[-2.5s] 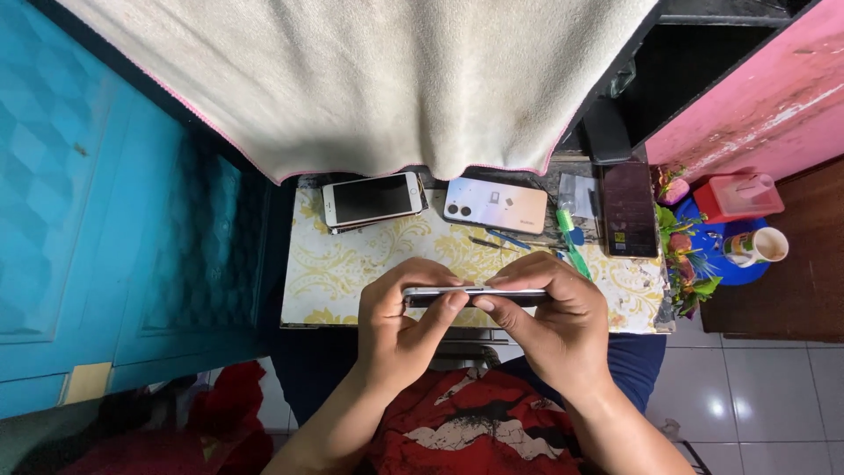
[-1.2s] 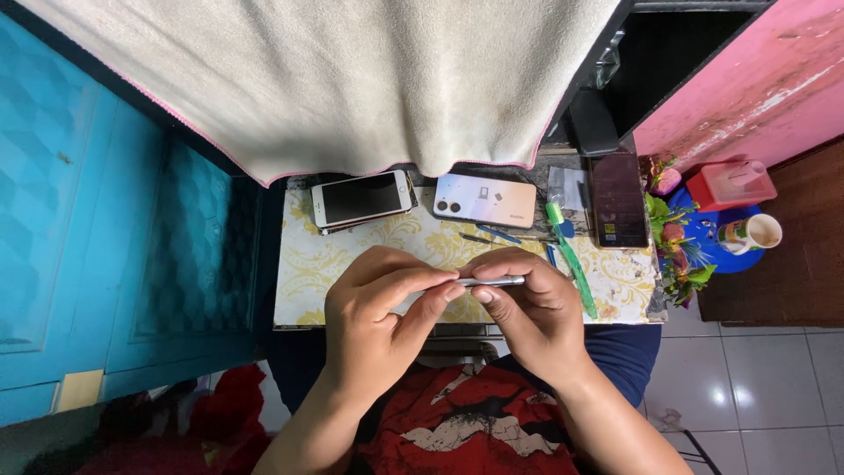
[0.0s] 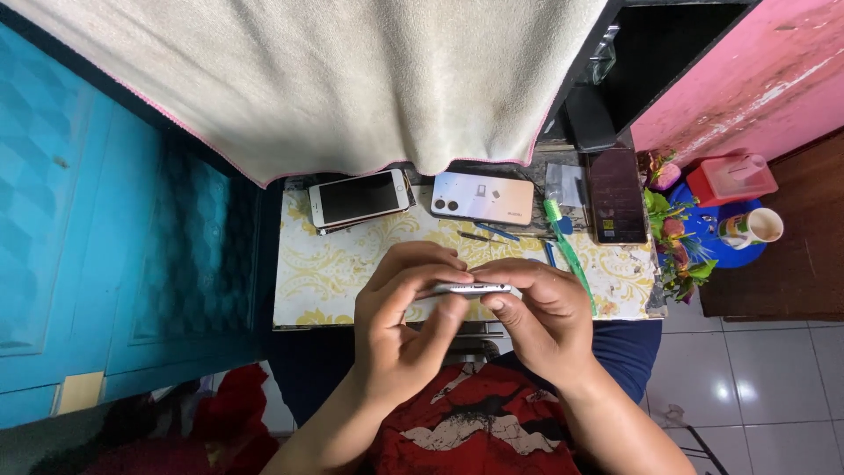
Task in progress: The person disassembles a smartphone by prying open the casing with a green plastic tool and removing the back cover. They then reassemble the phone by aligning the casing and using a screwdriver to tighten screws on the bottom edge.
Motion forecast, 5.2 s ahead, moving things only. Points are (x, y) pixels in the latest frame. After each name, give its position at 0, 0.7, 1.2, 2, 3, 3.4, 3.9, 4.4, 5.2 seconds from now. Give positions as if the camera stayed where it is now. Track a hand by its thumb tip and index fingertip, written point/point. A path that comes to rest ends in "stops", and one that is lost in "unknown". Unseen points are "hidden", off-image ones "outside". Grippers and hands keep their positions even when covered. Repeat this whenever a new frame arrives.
silver smartphone with black screen: (467, 290) (452, 283) (442, 290) (432, 275) (453, 271) (465, 266) (456, 270) (439, 269) (435, 277)
left hand: (461, 299)/(469, 279) (413, 279)/(433, 265) (414, 289)/(426, 284) (357, 276)/(383, 269) (459, 274)/(457, 262) (429, 272)/(407, 219) (434, 276)/(433, 266) (447, 274)/(445, 257) (431, 281)/(432, 259)
right hand: (487, 299)/(479, 281) (471, 299)/(455, 275) (461, 311)/(453, 283) (462, 293)/(469, 255) (493, 281)/(478, 266) (513, 276)/(509, 268) (473, 279)/(499, 267) (467, 274)/(458, 264) (481, 282)/(490, 251)

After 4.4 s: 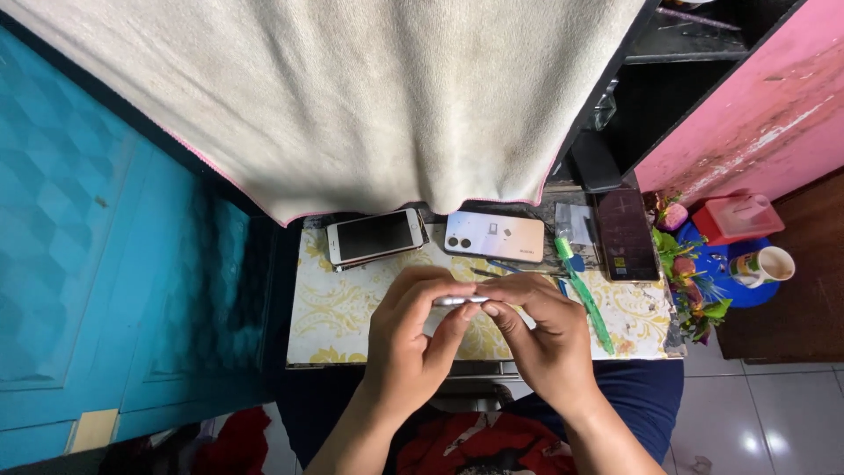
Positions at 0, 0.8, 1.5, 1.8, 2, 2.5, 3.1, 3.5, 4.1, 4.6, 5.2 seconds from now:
silver smartphone with black screen: (462, 301) (456, 310) (466, 332) (470, 343) (472, 343) (481, 334) (477, 312) (471, 319) (454, 313) (433, 302) (451, 303)
left hand: (471, 306)/(469, 289) (453, 314)/(453, 292) (469, 340)/(469, 318) (471, 349)/(471, 332) (473, 350)/(475, 331) (457, 344)/(483, 324) (452, 321)/(453, 305) (461, 326)/(453, 312) (450, 319)/(469, 280) (446, 301)/(450, 261) (465, 307)/(462, 283)
right hand: (488, 307)/(479, 297) (500, 315)/(508, 285) (496, 335)/(488, 319) (490, 351)/(489, 329) (495, 349)/(494, 331) (500, 341)/(501, 325) (504, 316)/(505, 305) (485, 329)/(488, 317) (517, 261)/(515, 246) (508, 247)/(508, 245) (507, 268)/(502, 269)

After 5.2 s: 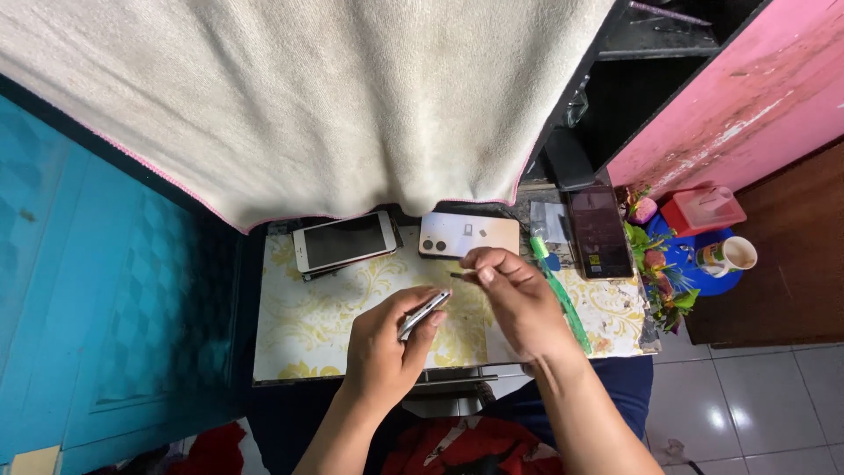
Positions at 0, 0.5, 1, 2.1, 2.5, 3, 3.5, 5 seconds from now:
silver smartphone with black screen: (423, 314) (427, 335) (429, 364) (432, 355) (431, 344) (445, 316) (443, 312) (448, 338)
left hand: (438, 318)/(434, 292) (440, 333)/(445, 318) (447, 316)/(448, 305) (450, 307)/(456, 305) (449, 307)/(452, 301) (444, 290)/(423, 279) (457, 316)/(449, 291) (453, 337)/(456, 313)
right hand: (481, 273)/(475, 274) (488, 313)/(478, 311) (460, 307)/(456, 310) (462, 315)/(461, 306) (461, 304)/(459, 304) (479, 279)/(474, 280) (482, 297)/(474, 296) (476, 334)/(465, 327)

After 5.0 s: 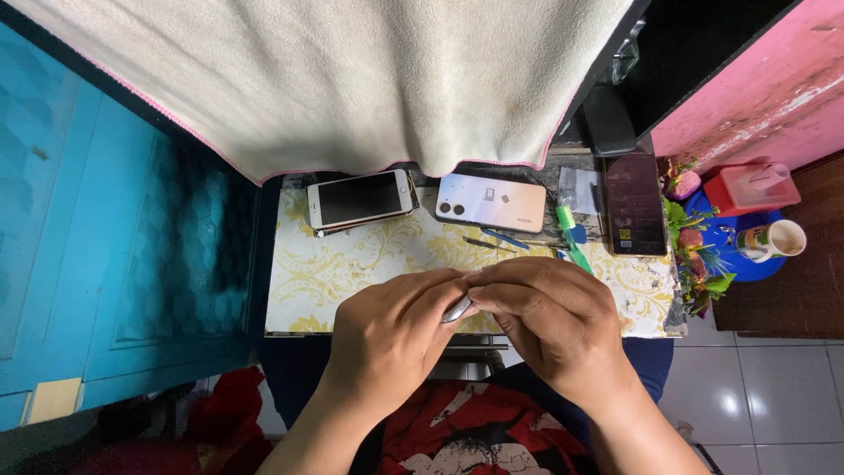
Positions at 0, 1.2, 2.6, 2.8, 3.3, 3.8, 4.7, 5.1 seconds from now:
silver smartphone with black screen: (456, 309) (454, 313) (411, 312) (430, 315) (452, 356) (445, 358) (455, 362) (454, 361)
small black precision screwdriver: hidden hidden hidden hidden (488, 302) (527, 283) (500, 272) (499, 271)
left hand: (462, 308)/(467, 284) (459, 311)/(469, 295) (404, 285)/(411, 266) (425, 289)/(434, 267) (446, 331)/(462, 295) (443, 337)/(459, 300) (458, 325)/(459, 307) (458, 325)/(459, 307)
right hand: (487, 307)/(476, 299) (480, 314)/(476, 295) (557, 255)/(558, 246) (558, 252)/(556, 246) (501, 303)/(483, 306) (537, 290)/(536, 285) (492, 284)/(531, 233) (489, 287)/(531, 231)

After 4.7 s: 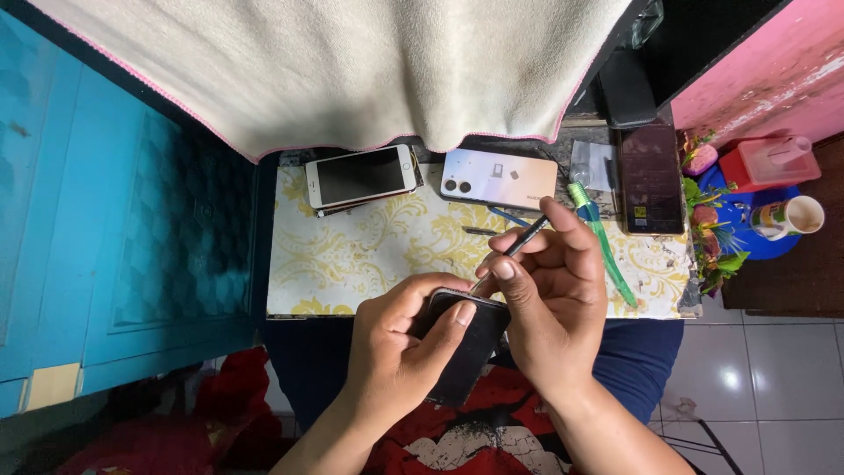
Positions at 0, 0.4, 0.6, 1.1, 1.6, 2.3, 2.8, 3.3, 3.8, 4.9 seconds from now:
silver smartphone with black screen: (463, 347) (462, 345) (460, 343) (462, 344) (457, 348) (461, 341) (453, 323) (435, 306) (426, 293) (425, 294)
small black precision screwdriver: (512, 251) (510, 250) (509, 251) (510, 252) (495, 268) (498, 287) (494, 299) (476, 281) (469, 267) (468, 271)
left hand: (467, 308)/(468, 289) (467, 308)/(468, 289) (467, 308)/(468, 286) (465, 307)/(468, 288) (464, 317)/(467, 301) (466, 323)/(469, 306) (458, 323)/(463, 306) (436, 303)/(441, 288) (427, 290)/(432, 276) (424, 290)/(429, 279)
right hand: (503, 264)/(545, 208) (500, 267)/(545, 207) (500, 268)/(545, 207) (498, 271)/(549, 211) (511, 271)/(509, 232) (497, 264)/(538, 276) (499, 284)/(535, 294) (483, 280)/(491, 270) (473, 272)/(491, 267) (471, 277)/(473, 257)

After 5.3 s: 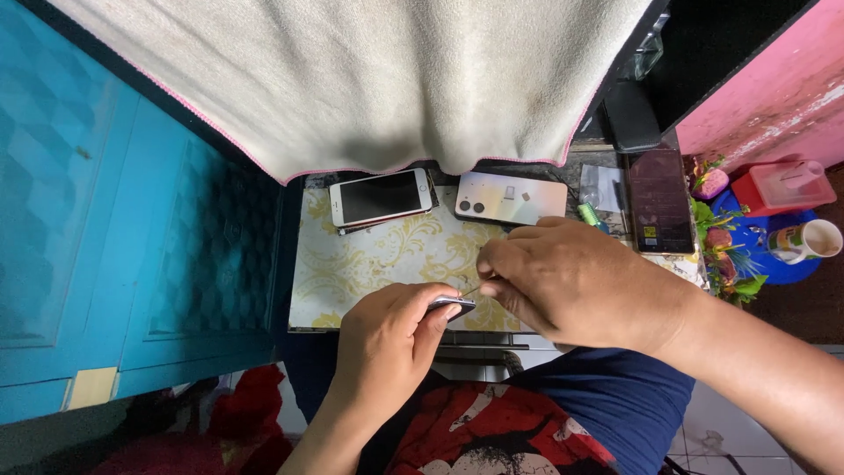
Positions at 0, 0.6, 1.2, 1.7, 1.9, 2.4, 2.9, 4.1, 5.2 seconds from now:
silver smartphone with black screen: (448, 309) (442, 311) (441, 305) (443, 305) (432, 306) (467, 280) (484, 270) (422, 285) (399, 271)
small black precision screwdriver: (483, 284) (483, 288) (538, 243) (559, 248) (554, 258) stops
left hand: (451, 305)/(453, 295) (444, 309)/(446, 298) (438, 303)/(443, 293) (441, 303)/(448, 288) (423, 291)/(426, 273) (414, 280)/(426, 259) (424, 282)/(437, 271) (373, 274)/(458, 245) (371, 264)/(436, 230)
right hand: (483, 291)/(490, 280) (483, 294)/(490, 287) (532, 257)/(525, 249) (549, 251)/(554, 241) (477, 328)/(474, 295) (514, 266)/(502, 259) (484, 278)/(483, 271) (403, 388)/(400, 286) (391, 405)/(398, 262)

